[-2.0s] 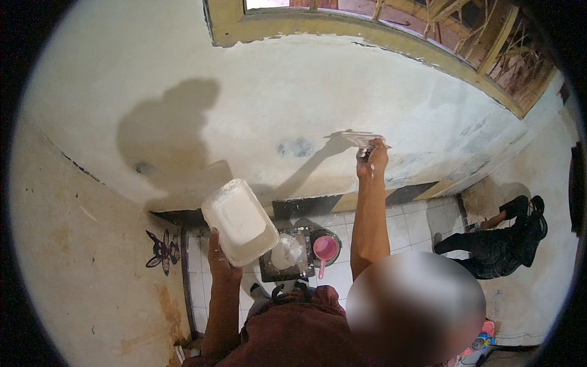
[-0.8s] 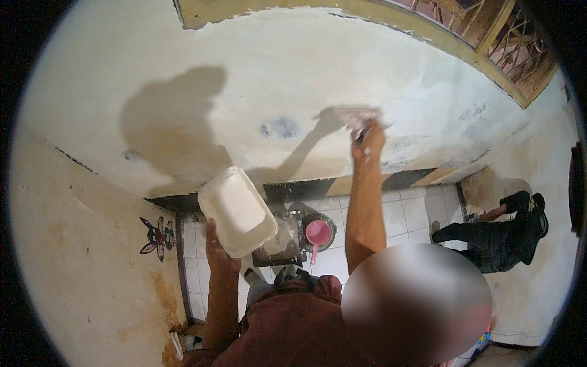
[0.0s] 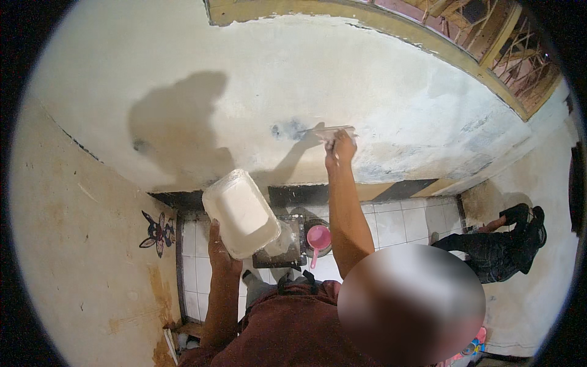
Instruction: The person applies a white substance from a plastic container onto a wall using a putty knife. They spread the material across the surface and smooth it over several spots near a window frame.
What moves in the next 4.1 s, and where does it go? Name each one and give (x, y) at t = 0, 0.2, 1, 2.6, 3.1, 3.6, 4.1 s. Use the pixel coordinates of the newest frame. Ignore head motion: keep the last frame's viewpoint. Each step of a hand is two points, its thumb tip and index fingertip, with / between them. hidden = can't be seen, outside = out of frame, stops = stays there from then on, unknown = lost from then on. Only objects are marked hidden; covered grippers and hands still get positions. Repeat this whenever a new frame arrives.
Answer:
white rectangular plastic container: (241, 214) (231, 215) (223, 218) (193, 213) (196, 209) (188, 213) (190, 213)
red plastic putty knife: (336, 134) (329, 57) (326, 22) (368, 56) (420, 93) (181, 87) (418, 90)
left hand: (214, 223)/(225, 210) (204, 227)/(214, 213) (196, 227)/(208, 213) (169, 222)/(180, 210) (172, 218)/(184, 205) (166, 223)/(177, 211) (166, 222)/(177, 210)
right hand: (338, 129)/(336, 130) (334, 46)/(333, 47) (332, 4)/(335, 8) (343, 61)/(352, 60) (406, 88)/(407, 92) (192, 106)/(196, 79) (399, 84)/(406, 87)

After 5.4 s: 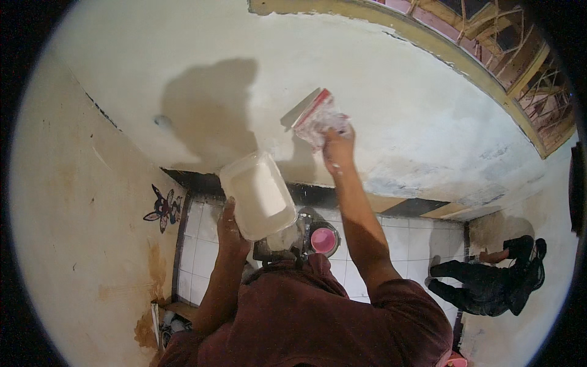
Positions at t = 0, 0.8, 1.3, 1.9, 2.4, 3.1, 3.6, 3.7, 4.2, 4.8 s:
white rectangular plastic container: (258, 195) (265, 195) (260, 192) (252, 182) (248, 181) (241, 183) (237, 183) (236, 185) (244, 184) (217, 194)
red plastic putty knife: (319, 118) (260, 198) (281, 190) (290, 172) (343, 80) (339, 45) (351, 76) (366, 79) (426, 70) (452, 91)
left hand: (227, 200)/(241, 191) (241, 192)/(255, 187) (234, 186)/(248, 183) (226, 178)/(242, 174) (218, 180)/(235, 174) (212, 183)/(229, 174) (211, 186)/(226, 176) (208, 187)/(223, 176) (212, 186)/(230, 175) (185, 201)/(201, 188)
right hand: (320, 129)/(320, 119) (269, 191)/(272, 187) (298, 189)/(295, 186) (301, 188)/(304, 178) (325, 90)/(332, 89) (328, 73)/(329, 67) (343, 92)/(345, 85) (350, 92)/(354, 84) (406, 88)/(409, 83) (432, 87)/(439, 92)

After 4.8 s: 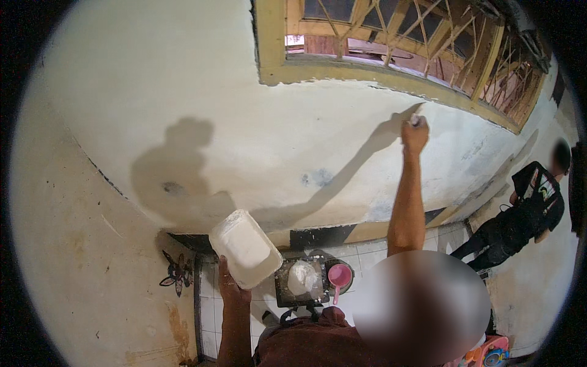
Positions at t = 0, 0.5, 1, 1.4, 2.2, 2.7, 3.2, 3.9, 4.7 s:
white rectangular plastic container: (245, 249) (212, 256) (219, 251) (234, 246) (233, 250) (262, 242) (279, 242) (285, 244) (280, 241)
red plastic putty knife: (417, 116) (282, 125) (318, 131) (367, 152) (227, 170) (273, 237) (279, 242) (289, 238) (294, 229)
left hand: (219, 259)/(229, 246) (189, 266)/(199, 253) (197, 259)/(208, 247) (206, 254)/(218, 243) (210, 256)/(220, 245) (237, 243)/(250, 236) (257, 242)/(267, 237) (263, 243)/(272, 239) (257, 243)/(267, 237)
right hand: (400, 119)/(407, 120) (273, 147)/(274, 141) (316, 146)/(316, 147) (362, 166)/(361, 155) (230, 180)/(233, 167) (285, 225)/(286, 225) (291, 235)/(298, 232) (300, 231)/(306, 228) (311, 224)/(309, 223)

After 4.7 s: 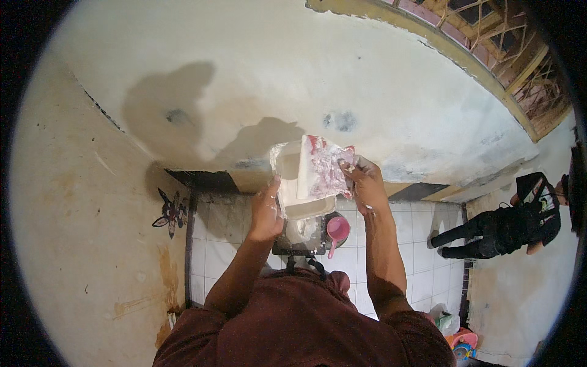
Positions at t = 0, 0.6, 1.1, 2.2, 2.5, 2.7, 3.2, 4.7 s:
white rectangular plastic container: (302, 180) (299, 172) (302, 168) (317, 162) (311, 158) (307, 153) (279, 161) (242, 184)
red plastic putty knife: (324, 168) (332, 154) (334, 158) (335, 145) (336, 145) (345, 129) (364, 72) (367, 92)
left hand: (276, 179)/(287, 174) (274, 171)/(284, 168) (275, 165)/(285, 161) (293, 158)/(301, 156) (286, 156)/(296, 153) (284, 157)/(295, 149) (258, 169)/(265, 157) (216, 192)/(228, 180)
right hand: (345, 164)/(342, 164) (349, 167)/(347, 155) (353, 177)/(351, 167) (347, 163)/(342, 160) (353, 156)/(349, 149) (354, 146)/(351, 138) (352, 92)/(356, 92) (377, 81)/(378, 81)

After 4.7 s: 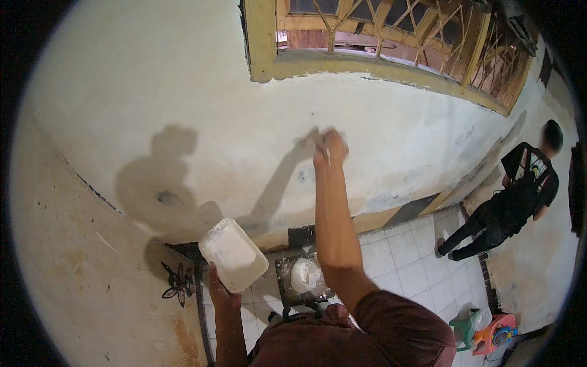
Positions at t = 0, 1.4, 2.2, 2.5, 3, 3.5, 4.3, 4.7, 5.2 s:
white rectangular plastic container: (233, 255) (244, 255) (240, 259) (234, 260) (220, 267) (221, 266) (225, 267) (220, 273) (221, 268)
red plastic putty knife: (326, 143) (358, 143) (327, 170) (324, 155) (320, 94) (319, 122) (326, 105) (289, 150) (287, 115)
left hand: (211, 266)/(220, 253) (218, 264)/(229, 251) (216, 267)/(225, 256) (213, 271)/(221, 258) (197, 281)/(206, 267) (197, 277)/(206, 264) (203, 278)/(212, 264) (199, 283)/(206, 270) (200, 280)/(207, 266)
right hand: (333, 130)/(333, 129) (360, 127)/(359, 127) (333, 172)/(336, 169) (330, 151)/(331, 151) (331, 95)/(334, 96) (306, 126)/(314, 119) (320, 111)/(324, 102) (289, 166)/(282, 152) (275, 124)/(294, 107)

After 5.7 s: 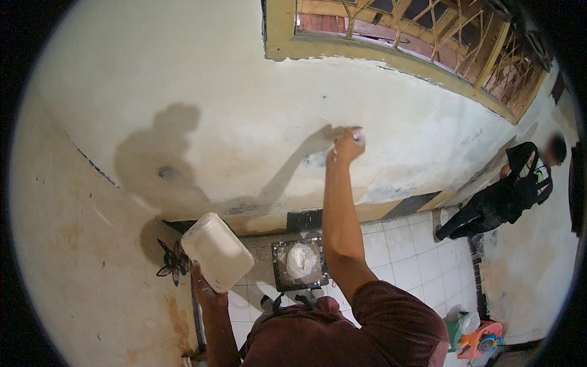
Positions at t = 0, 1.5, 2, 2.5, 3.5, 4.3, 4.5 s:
white rectangular plastic container: (217, 252) (212, 255) (207, 256) (210, 256) (214, 253) (240, 258) (245, 261)
red plastic putty knife: (354, 136) (298, 115) (312, 103) (320, 112) (287, 125) (315, 108) (334, 101)
left hand: (193, 264)/(201, 250) (190, 266)/(197, 252) (187, 268)/(195, 253) (189, 266)/(196, 250) (191, 265)/(199, 249) (221, 275)/(225, 261) (225, 278)/(230, 262)
right hand: (347, 126)/(350, 129) (285, 134)/(289, 132) (290, 123)/(296, 116) (291, 123)/(294, 120) (284, 153)/(283, 150) (332, 132)/(331, 130) (349, 129)/(344, 126)

